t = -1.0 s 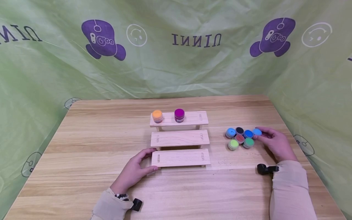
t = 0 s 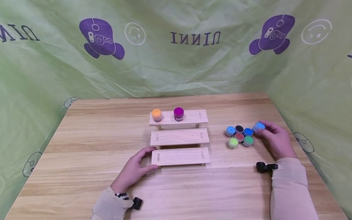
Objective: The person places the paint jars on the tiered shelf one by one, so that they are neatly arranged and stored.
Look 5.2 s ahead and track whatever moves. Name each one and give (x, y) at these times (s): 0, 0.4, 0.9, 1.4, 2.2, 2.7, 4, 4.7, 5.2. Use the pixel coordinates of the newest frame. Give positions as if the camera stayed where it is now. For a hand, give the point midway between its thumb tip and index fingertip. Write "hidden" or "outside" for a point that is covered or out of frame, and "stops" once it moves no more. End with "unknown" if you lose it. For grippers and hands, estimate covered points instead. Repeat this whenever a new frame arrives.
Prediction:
light blue paint jar: (259, 128) (260, 125) (254, 123) (248, 120) (236, 119) (228, 118) (214, 120) (211, 119) (207, 116)
right hand: (260, 125) (261, 122) (255, 120) (249, 117) (237, 116) (229, 116) (216, 119) (212, 119) (208, 115)

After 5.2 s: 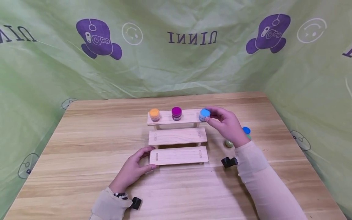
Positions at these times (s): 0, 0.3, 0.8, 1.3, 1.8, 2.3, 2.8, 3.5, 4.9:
right hand: (205, 114) (203, 112) (201, 110) (200, 110) (200, 110) (206, 109) (218, 113) (237, 116) (247, 120)

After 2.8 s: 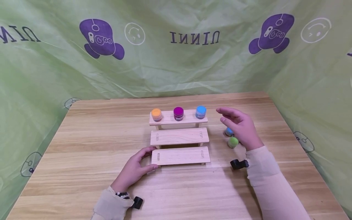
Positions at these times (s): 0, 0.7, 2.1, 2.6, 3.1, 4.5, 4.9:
right hand: (221, 114) (239, 117) (249, 121) (252, 122) (250, 126) stops

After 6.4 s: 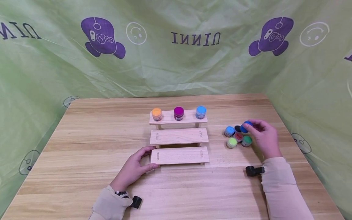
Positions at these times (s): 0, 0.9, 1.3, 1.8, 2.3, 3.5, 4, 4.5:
dark blue paint jar: (246, 126) (237, 127) (229, 128) (218, 130) (204, 131) (178, 135) (171, 136) (166, 136)
right hand: (247, 123) (237, 124) (229, 125) (218, 127) (202, 129) (174, 134) (168, 135) (162, 135)

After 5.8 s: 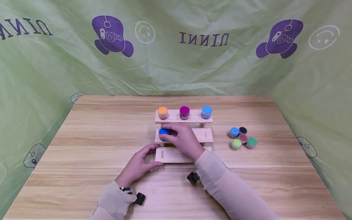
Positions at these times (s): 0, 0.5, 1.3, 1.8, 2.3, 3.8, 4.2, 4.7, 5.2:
right hand: (160, 133) (161, 133) (168, 132) (175, 134) (181, 135) (200, 138) (204, 138) (212, 137) (220, 138)

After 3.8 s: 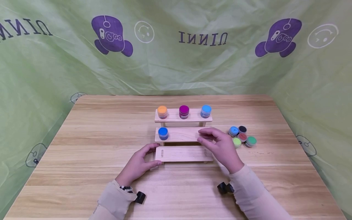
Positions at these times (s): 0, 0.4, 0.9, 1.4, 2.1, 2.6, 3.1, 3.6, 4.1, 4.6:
right hand: (199, 136) (204, 137) (211, 136) (219, 137) (227, 134) (231, 133) (238, 131) (243, 131) (249, 134) (251, 139)

